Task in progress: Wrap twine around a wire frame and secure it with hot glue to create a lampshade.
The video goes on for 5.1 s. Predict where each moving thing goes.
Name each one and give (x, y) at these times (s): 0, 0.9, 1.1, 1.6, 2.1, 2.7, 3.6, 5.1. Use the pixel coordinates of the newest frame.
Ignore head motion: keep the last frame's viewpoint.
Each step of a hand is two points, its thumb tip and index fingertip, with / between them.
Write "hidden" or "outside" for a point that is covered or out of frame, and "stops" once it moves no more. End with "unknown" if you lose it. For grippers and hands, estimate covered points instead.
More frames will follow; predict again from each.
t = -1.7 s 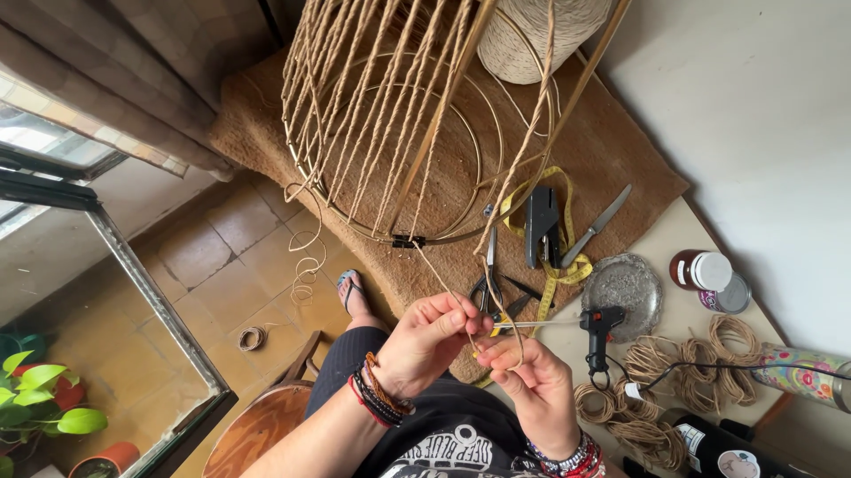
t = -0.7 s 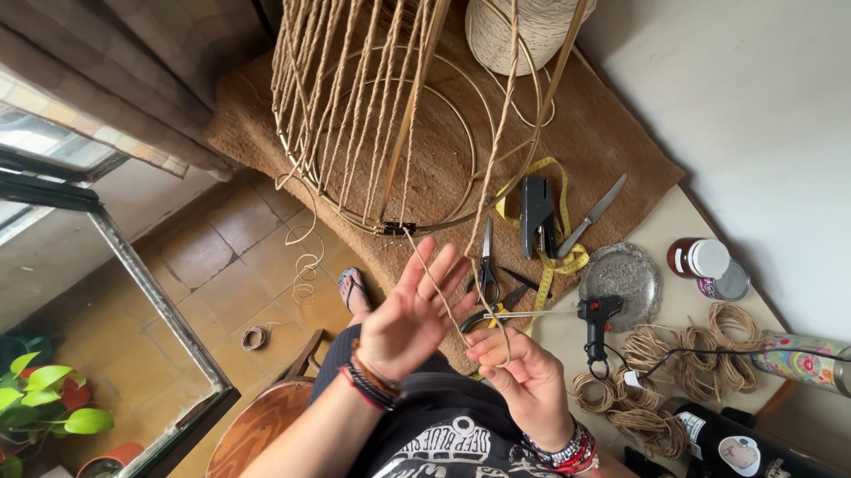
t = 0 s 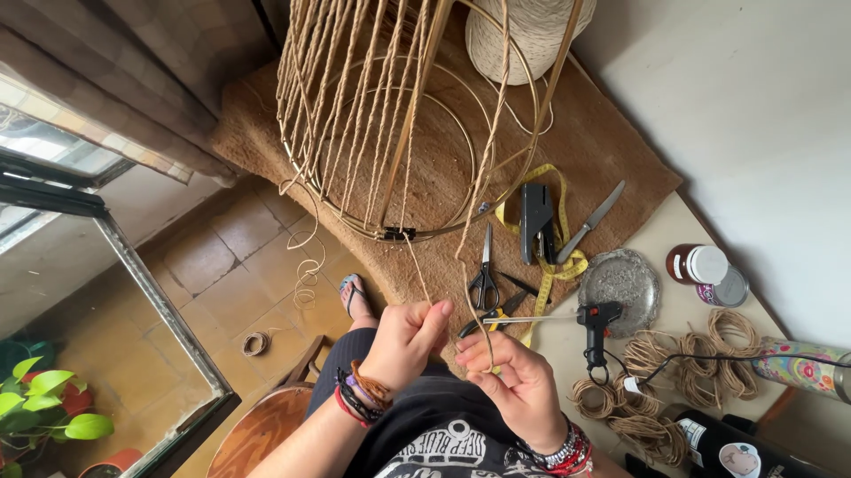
gold wire lampshade frame: (412, 86) (412, 86) (412, 86) (412, 86) (412, 86) (412, 86) (418, 11) (436, 44)
long strand of tan twine: (445, 332) (444, 340) (444, 341) (442, 339) (448, 317) (429, 305) (516, 93) (513, 25)
black binder clip: (399, 234) (399, 234) (399, 234) (399, 234) (399, 234) (399, 234) (399, 234) (435, 261)
left hand: (449, 306)/(433, 349) (444, 304)/(422, 341) (438, 299)/(429, 337) (435, 293)/(431, 331) outside (255, 321)/(350, 302) outside outside
right hand: (471, 371)/(471, 371) (463, 371)/(465, 371) (464, 370)/(465, 371) (464, 371)/(464, 372) (472, 306)/(453, 311) (499, 127)/(555, 29) outside (430, 273)/(438, 267)

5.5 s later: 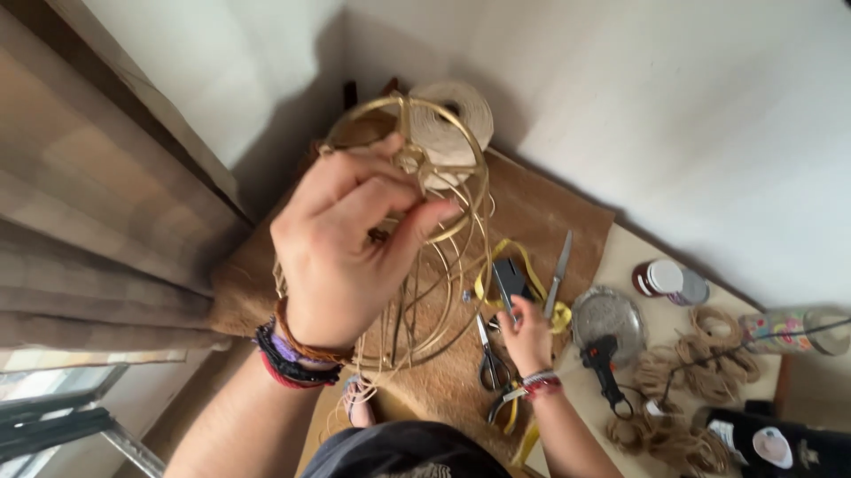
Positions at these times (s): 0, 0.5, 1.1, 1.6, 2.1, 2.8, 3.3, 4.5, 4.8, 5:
gold wire lampshade frame: (406, 232) (400, 233) (396, 211) (387, 222) (384, 226) (412, 214) (412, 214) (399, 212) stops
long strand of tan twine: (459, 246) (462, 212) (399, 182) (339, 287) (372, 362) (376, 357) (378, 343) (432, 184) (433, 179) (427, 184)
black binder clip: (471, 340) (493, 323) (493, 323) (493, 323) (493, 323) (493, 323) (493, 323) hidden hidden hidden
left hand: (456, 212)/(412, 210) (457, 203)/(425, 190) (409, 211)/(404, 186) (333, 382)/(329, 381) (368, 371)/(383, 376) (371, 364)/(381, 369) (384, 315)/(395, 319) (434, 191)/(412, 211) (428, 178)/(418, 185) (416, 177)/(387, 191)
right hand: (499, 313)/(510, 299) (503, 196)/(499, 172) (444, 195)/(457, 182) (443, 212)/(450, 201) (424, 225)/(436, 196) (409, 341)/(399, 331) (375, 351)/(382, 360) (444, 161)/(431, 161) (445, 161)/(433, 157) (442, 160)/(434, 154)

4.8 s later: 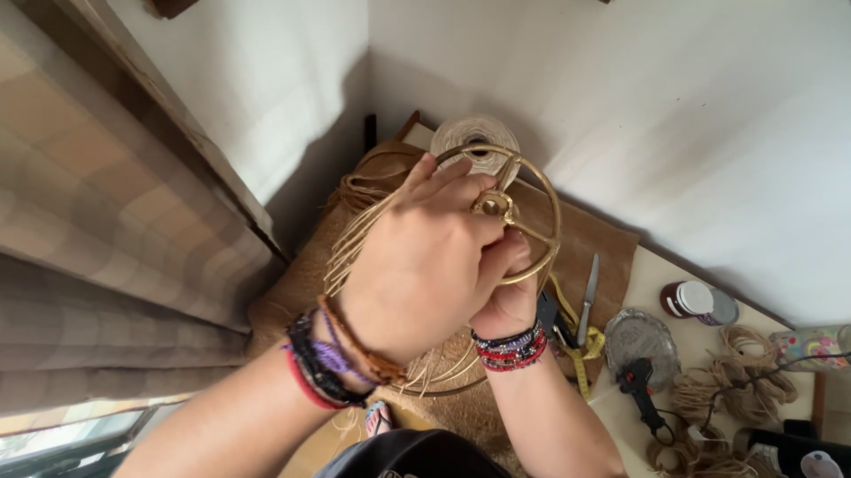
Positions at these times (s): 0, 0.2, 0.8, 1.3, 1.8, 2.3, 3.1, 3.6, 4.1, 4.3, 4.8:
gold wire lampshade frame: (459, 263) (459, 266) (442, 272) (442, 272) (442, 272) (442, 272) (442, 272) (436, 243) (448, 255) (445, 261) (446, 264)
long strand of tan twine: (508, 236) (506, 243) (475, 263) (430, 400) (429, 389) (432, 388) (473, 292) (495, 243) (476, 257) (474, 317) (530, 274)
left hand: (517, 243)/(501, 246) (512, 245)/(482, 259) (474, 373)/(449, 354) (424, 419)/(434, 438) (421, 404)/(435, 402) (421, 400)/(431, 412) (453, 374)/(426, 392) (515, 256)/(472, 252) (515, 249)/(489, 261) (519, 254)/(485, 273) (528, 294)/(512, 295)
right hand: (509, 214)/(499, 211) (506, 213)/(500, 208) (492, 227)/(478, 213) (452, 384)/(441, 360) (446, 375)/(435, 362) (446, 376)/(439, 372) (483, 287)/(476, 277) (476, 374)/(460, 360) unknown

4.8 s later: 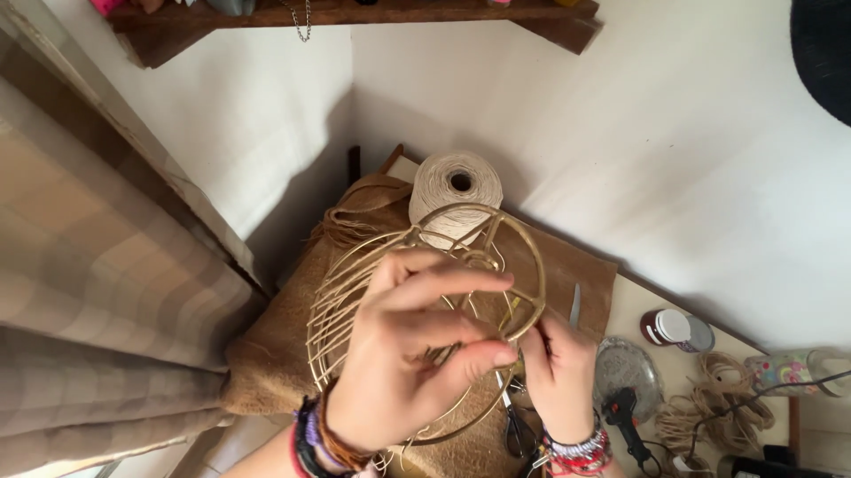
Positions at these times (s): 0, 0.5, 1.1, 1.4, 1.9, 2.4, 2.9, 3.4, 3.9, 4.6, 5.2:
long strand of tan twine: (512, 325) (478, 440) (464, 455) (460, 451) (473, 464) (489, 439) (487, 430) (474, 464) (462, 469) (489, 441) (475, 476)
left hand: (511, 362)/(495, 359) outside outside/(472, 445) (487, 464)/(477, 475) (473, 471)/outside (482, 463)/outside (481, 462)/(462, 467) (475, 472)/(468, 474) outside (471, 466)/(443, 449) outside
right hand: (527, 324)/(525, 334) (531, 337)/(528, 337) outside (504, 477)/(478, 456) outside outside/(502, 464) outside outside outside outside outside/(471, 477)

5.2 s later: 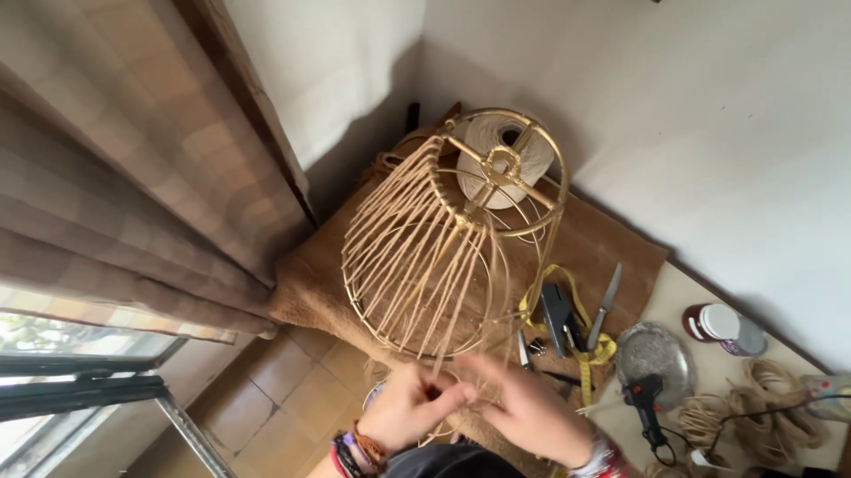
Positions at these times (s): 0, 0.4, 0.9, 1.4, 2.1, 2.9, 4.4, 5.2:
long strand of tan twine: (472, 378) (481, 391) (472, 374) (459, 352) (488, 372) (474, 380) (459, 329) (461, 327)
left hand: (472, 386)/(443, 413) (470, 379)/(457, 406) (468, 375)/(451, 385) (459, 376)/(433, 397) (477, 384)/(459, 399) (468, 382)/(468, 409) (426, 383)/(457, 403) (456, 373)/(448, 401)
right hand: (474, 397)/(468, 379) (472, 402)/(452, 381) (502, 384)/(478, 358) (513, 383)/(476, 330) (499, 387)/(479, 363) (475, 402)/(482, 414) (509, 300)/(493, 297) (485, 365)/(467, 326)

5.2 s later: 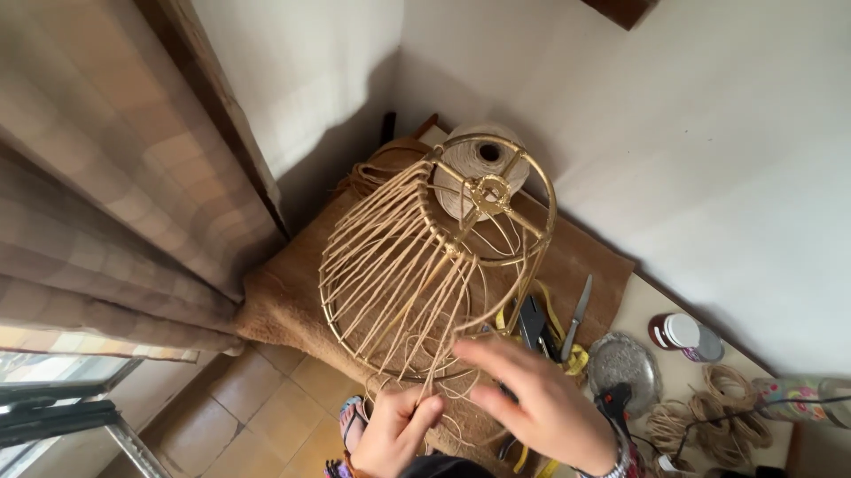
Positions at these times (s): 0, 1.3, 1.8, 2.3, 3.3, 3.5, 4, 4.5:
gold wire lampshade frame: (436, 258) (436, 258) (436, 258) (430, 253) (442, 261) (443, 259) (455, 246) (455, 246)
long strand of tan twine: (445, 352) (472, 355) (458, 360) (430, 366) (445, 384) (443, 382) (432, 374) (429, 354)
left hand: (440, 398)/(431, 427) (418, 386)/(440, 406) (423, 384)/(425, 408) (408, 398)/(423, 416) (423, 393)/(436, 375) (423, 391)/(437, 373) (433, 366)/(444, 372) (409, 370)/(414, 364)
right hand: (473, 393)/(453, 352) (642, 330)/(578, 353) (541, 297)/(531, 291) (494, 259)/(485, 254) (505, 261)/(495, 257) (507, 259)/(497, 255) (445, 357)/(443, 360) (428, 336)/(437, 354)

